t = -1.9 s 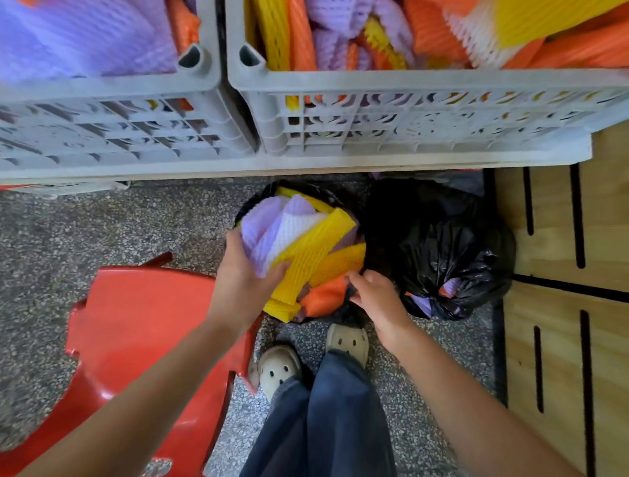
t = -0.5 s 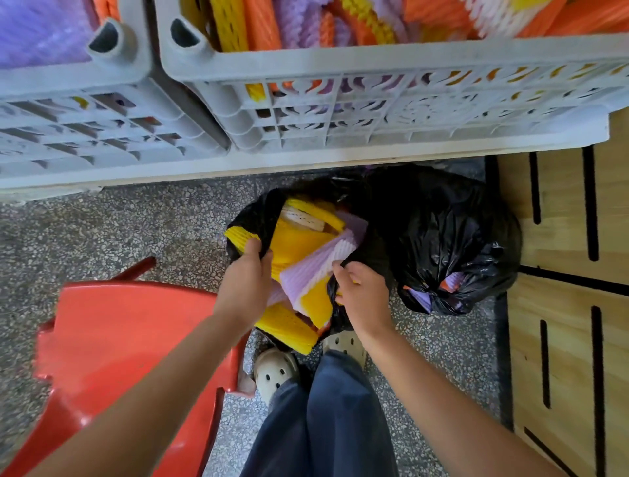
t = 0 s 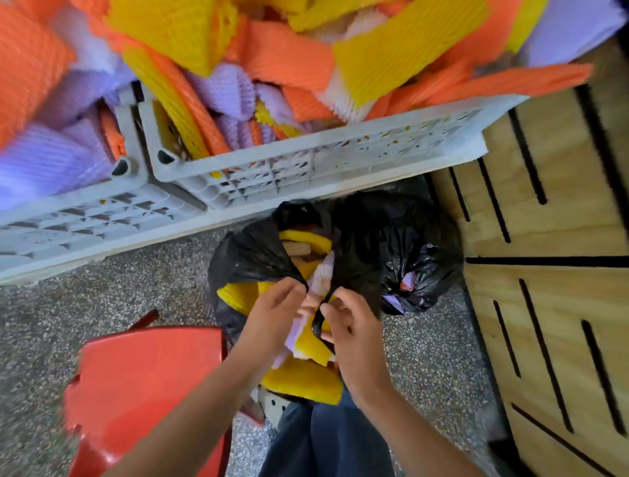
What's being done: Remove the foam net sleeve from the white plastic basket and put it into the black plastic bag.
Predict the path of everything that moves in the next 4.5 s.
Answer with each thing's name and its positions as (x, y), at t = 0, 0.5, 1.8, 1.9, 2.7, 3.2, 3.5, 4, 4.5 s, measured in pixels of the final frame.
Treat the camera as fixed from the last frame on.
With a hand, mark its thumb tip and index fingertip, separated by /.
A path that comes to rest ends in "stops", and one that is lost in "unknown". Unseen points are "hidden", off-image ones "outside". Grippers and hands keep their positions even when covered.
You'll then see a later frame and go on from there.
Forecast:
black plastic bag stuffed with foam nets: (290, 290) (383, 315) (447, 395) (448, 396) (430, 382) (487, 374) (429, 390) (466, 419) (498, 398)
left hand: (308, 288)/(315, 309) (431, 354)/(469, 389) (507, 373)/(559, 398) (479, 360)/(513, 375) (428, 316)/(439, 344) (521, 399)/(546, 434) (576, 475)/outside (508, 437)/(501, 443) (616, 462)/(607, 461)
right hand: (323, 303)/(324, 295) (424, 369)/(427, 339) (604, 462)/(560, 433) (579, 463)/(574, 463) (572, 443)/(556, 471) (588, 475)/(565, 427) outside/(540, 452) outside (600, 476)/(601, 443)

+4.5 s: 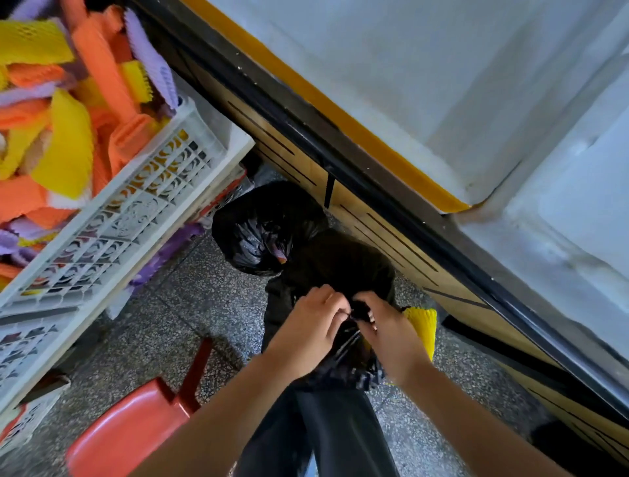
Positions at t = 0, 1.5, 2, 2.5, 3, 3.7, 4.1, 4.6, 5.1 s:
black plastic bag stuffed with foam nets: (332, 305) (234, 245) stops
orange foam net sleeve: (133, 138) (99, 82) (30, 120) outside outside outside outside outside outside
yellow foam net sleeve: (34, 41) (34, 41) (34, 41) (34, 41) outside (1, 118) (21, 132) (23, 144) outside
purple foam net sleeve: (151, 57) (151, 57) (151, 57) (151, 57) (151, 57) (146, 41) (163, 61) (152, 89) (107, 93)
left hand: (342, 310)/(343, 311) (73, 158)/(65, 146) outside/(22, 113) outside outside outside (6, 133)/outside (1, 143)/outside outside
right hand: (360, 320)/(355, 299) (97, 59)/(109, 56) (13, 88)/(17, 61) (21, 54)/(26, 21) outside (79, 62)/(91, 35) (128, 73)/(134, 36) (114, 103)/(131, 84) (40, 70)/(43, 72)

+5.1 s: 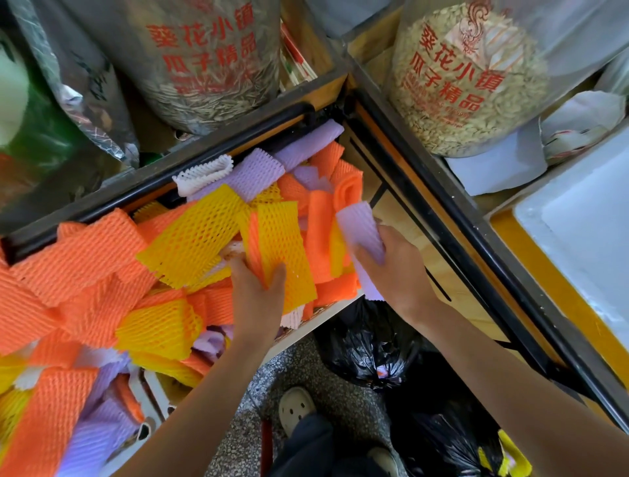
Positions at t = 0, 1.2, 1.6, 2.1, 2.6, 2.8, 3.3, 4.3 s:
yellow foam net sleeve: (285, 256) (112, 254) (100, 262) outside hidden hidden hidden hidden
purple foam net sleeve: (363, 248) (147, 319) (155, 332) outside hidden hidden hidden hidden
white foam net sleeve: (203, 175) (206, 186) (195, 151) outside hidden hidden hidden hidden
left hand: (284, 262)/(262, 252) (156, 301)/(129, 279) (164, 309)/(135, 299) outside/(259, 469) unknown
right hand: (354, 245)/(362, 252) (229, 182)/(233, 165) (238, 145)/(250, 131) outside/(354, 455) unknown

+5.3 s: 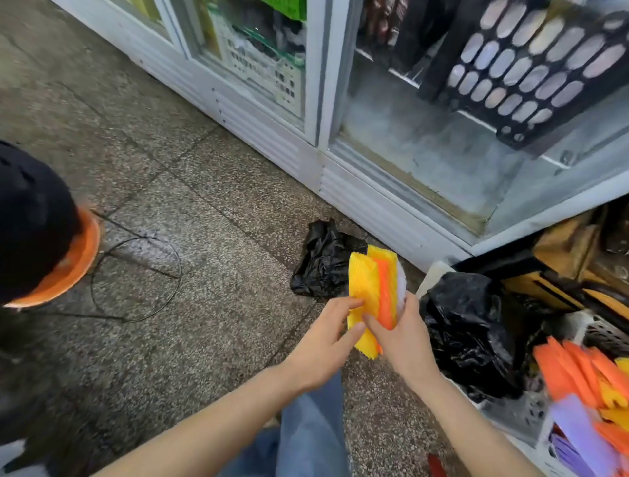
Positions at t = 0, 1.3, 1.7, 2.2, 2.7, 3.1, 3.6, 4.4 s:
crumpled black plastic bag: (327, 261) (331, 261) (351, 239) (413, 218) (520, 302) outside outside outside
orange foam net sleeve: (384, 298) (367, 273) (372, 271) (409, 267) (572, 411) outside hidden hidden
yellow foam net sleeve: (378, 290) (363, 272) (368, 269) (398, 265) (554, 390) outside hidden outside
purple foam net sleeve: hidden (374, 274) (380, 270) hidden hidden hidden outside hidden
white foam net sleeve: (401, 285) (376, 269) (383, 265) (420, 260) (604, 415) hidden hidden hidden
left hand: (364, 323)/(366, 300) (320, 250)/(312, 244) (341, 237)/(340, 237) (401, 224)/(400, 224) (554, 294)/(550, 286) outside unknown
right hand: (360, 312)/(388, 297) (357, 273)/(371, 276) (362, 268)/(377, 269) (394, 268)/(413, 263) (545, 394)/(581, 413) outside unknown

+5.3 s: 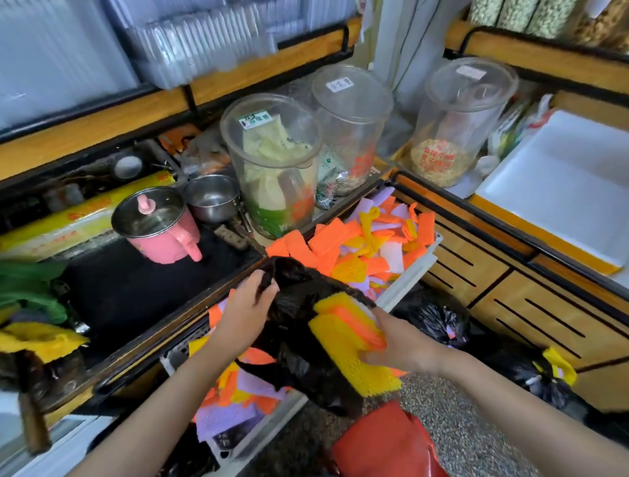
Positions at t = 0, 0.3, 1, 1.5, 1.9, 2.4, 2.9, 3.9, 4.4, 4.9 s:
crumpled black plastic bag: (300, 334) (281, 311) (161, 443) outside outside outside outside (109, 326) (178, 336) (256, 323)
orange foam net sleeve: (360, 329) (358, 278) outside outside (105, 455) (45, 406) (125, 353) (189, 284) (163, 358) (244, 348)
yellow foam net sleeve: (352, 342) (344, 282) outside outside outside (36, 426) (133, 372) (177, 293) (155, 365) (229, 361)
purple foam net sleeve: hidden hidden (207, 459) (156, 441) (111, 426) (35, 377) (120, 339) (182, 261) (170, 348) (257, 336)
white foam net sleeve: (365, 310) hidden hidden hidden hidden hidden hidden (188, 253) (178, 315) (257, 303)
left hand: (273, 285)/(269, 293) (211, 294)/(224, 311) outside outside outside outside outside (13, 231)/(11, 255) (45, 263)/(51, 282) (194, 256)/(196, 275)
right hand: (356, 353)/(368, 316) (337, 301)/(360, 273) outside outside/(210, 470) outside/(118, 434) (57, 430)/(41, 373) (130, 376)/(111, 339) (196, 303)/(206, 265) (272, 352)/(279, 326) (327, 268)/(352, 290)

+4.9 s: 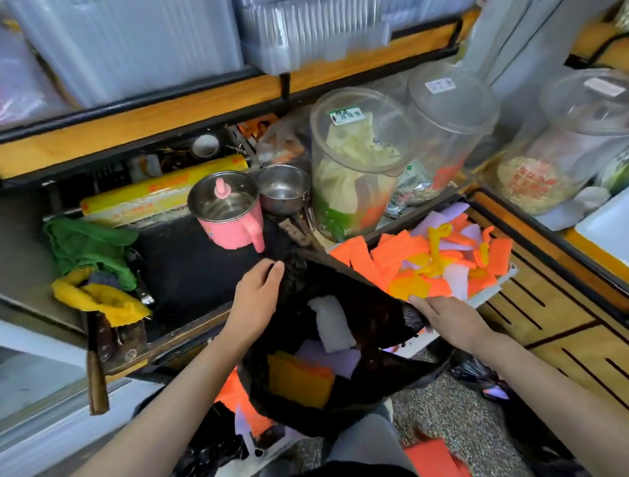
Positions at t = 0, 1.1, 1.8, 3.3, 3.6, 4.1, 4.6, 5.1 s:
crumpled black plastic bag: (329, 344) (336, 326) (341, 327) (345, 366) (379, 337) (503, 320) (582, 367) (515, 393)
orange foam net sleeve: (314, 370) hidden hidden hidden hidden hidden (567, 354) (518, 393)
yellow foam net sleeve: (298, 381) hidden hidden hidden hidden hidden (546, 369) (503, 403)
purple foam net sleeve: (329, 359) (344, 329) hidden hidden hidden hidden (615, 382) hidden
white foam net sleeve: (332, 323) (329, 307) (326, 295) hidden (373, 316) (492, 302) (597, 348) (537, 388)
bunch of orange foam net sleeves: (356, 256) (332, 271) (335, 227) (330, 344) (375, 352) (476, 347) (560, 380) (511, 409)
left hand: (278, 261)/(279, 284) (286, 294)/(297, 297) (286, 260)/(288, 272) (314, 288)/(324, 303) (379, 264)/(393, 271) (547, 246)/(548, 252) (527, 308)/(529, 319) (466, 353)/(462, 354)
right hand: (410, 296)/(434, 325) (332, 265)/(337, 246) (339, 219)/(344, 204) (337, 339)/(343, 312) (388, 328)/(413, 296) (550, 296)/(549, 299) (618, 350)/(617, 360) (553, 385)/(557, 393)

